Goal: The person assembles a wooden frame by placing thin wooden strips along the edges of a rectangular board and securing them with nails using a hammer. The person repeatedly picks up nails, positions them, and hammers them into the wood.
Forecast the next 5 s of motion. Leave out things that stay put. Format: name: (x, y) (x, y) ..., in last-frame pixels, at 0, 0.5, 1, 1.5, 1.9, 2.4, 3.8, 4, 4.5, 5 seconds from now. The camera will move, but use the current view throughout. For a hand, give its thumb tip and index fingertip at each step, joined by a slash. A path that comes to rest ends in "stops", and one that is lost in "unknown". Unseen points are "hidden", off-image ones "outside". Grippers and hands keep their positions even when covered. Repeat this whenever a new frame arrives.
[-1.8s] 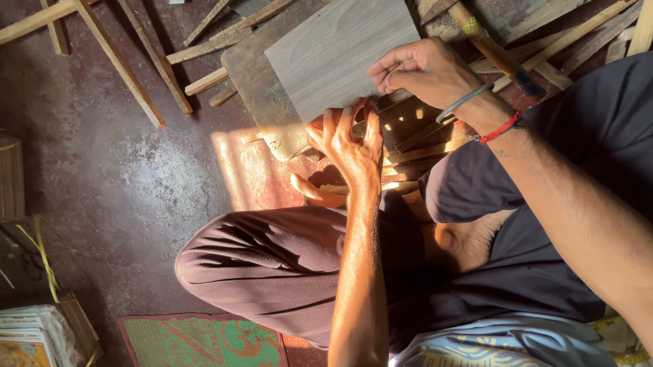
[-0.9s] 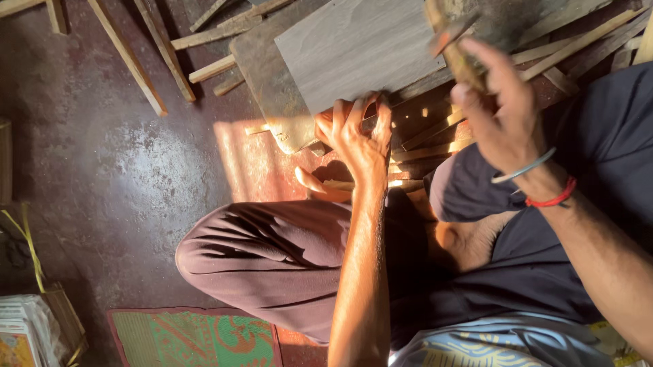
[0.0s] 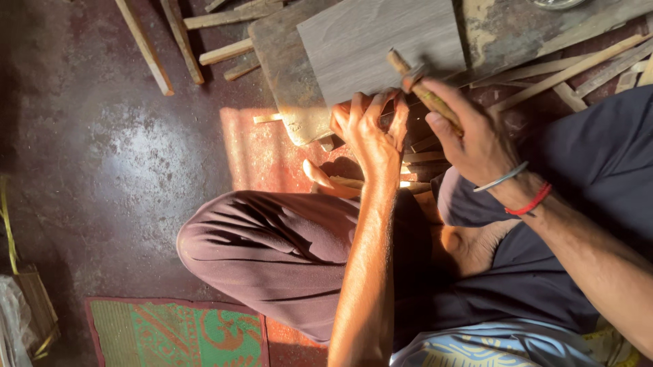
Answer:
wooden-handled hammer: (439, 105) (440, 96) (442, 103) (446, 87) (458, 95) (442, 103) (446, 89) (427, 94) (439, 82) (468, 63)
left hand: (409, 97)/(392, 92) (407, 98)/(390, 91) (411, 97)/(394, 89) (400, 102)/(387, 91) (387, 129)/(379, 100) (372, 132)/(376, 102) (375, 141)/(368, 103) (376, 141)/(370, 112) (378, 139)/(373, 111) (381, 138)/(373, 114)
right hand: (429, 114)/(429, 78) (431, 112)/(433, 77) (432, 108)/(434, 73) (439, 103)/(449, 63) (447, 105)/(459, 62) (438, 107)/(442, 70) (434, 97)/(431, 68) (425, 102)/(423, 79) (439, 91)/(429, 71) (453, 90)/(442, 71)

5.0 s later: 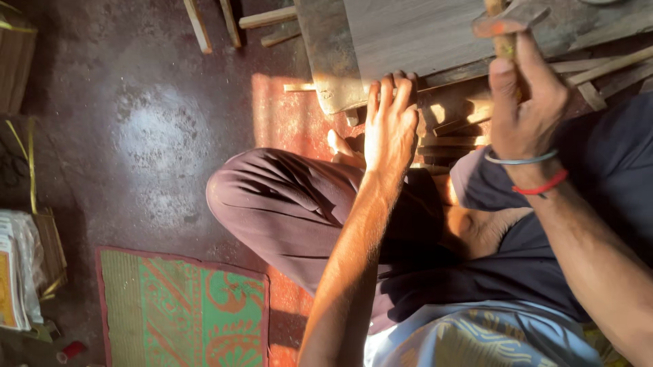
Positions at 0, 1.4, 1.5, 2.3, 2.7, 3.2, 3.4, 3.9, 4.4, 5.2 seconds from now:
wooden-handled hammer: (506, 56) (579, 34) (569, 41) stops
left hand: (407, 126)/(403, 101) (373, 91)/(364, 88) (378, 92)/(369, 91) (381, 90)/(381, 85) (389, 91)/(380, 79) (391, 89)/(383, 79) (391, 91)/(382, 80) (390, 88)/(385, 77) (388, 88)/(381, 79) (390, 85)/(376, 77)
right hand: (489, 79)/(480, 61) (598, 42)/(604, 23) (628, 11)/outside unknown

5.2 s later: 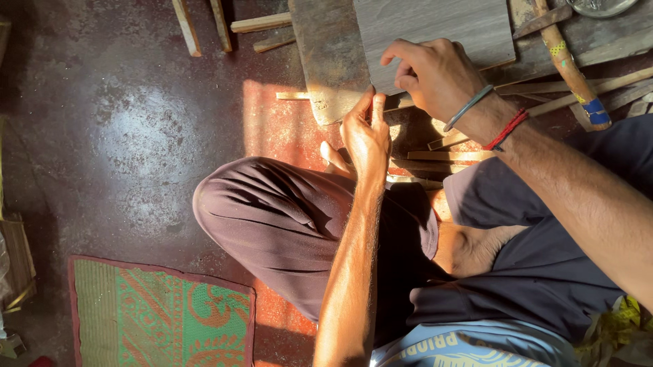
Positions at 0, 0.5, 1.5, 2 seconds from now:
small metal nail: hidden hidden (388, 88) (371, 86)
left hand: (384, 92)/(369, 83) (380, 95)/(370, 84) (389, 112)/(381, 90) (375, 96)/(376, 93)
right hand: (397, 80)/(389, 63) (404, 72)/(400, 56) (391, 91)/(387, 63) (404, 72)/(397, 51)

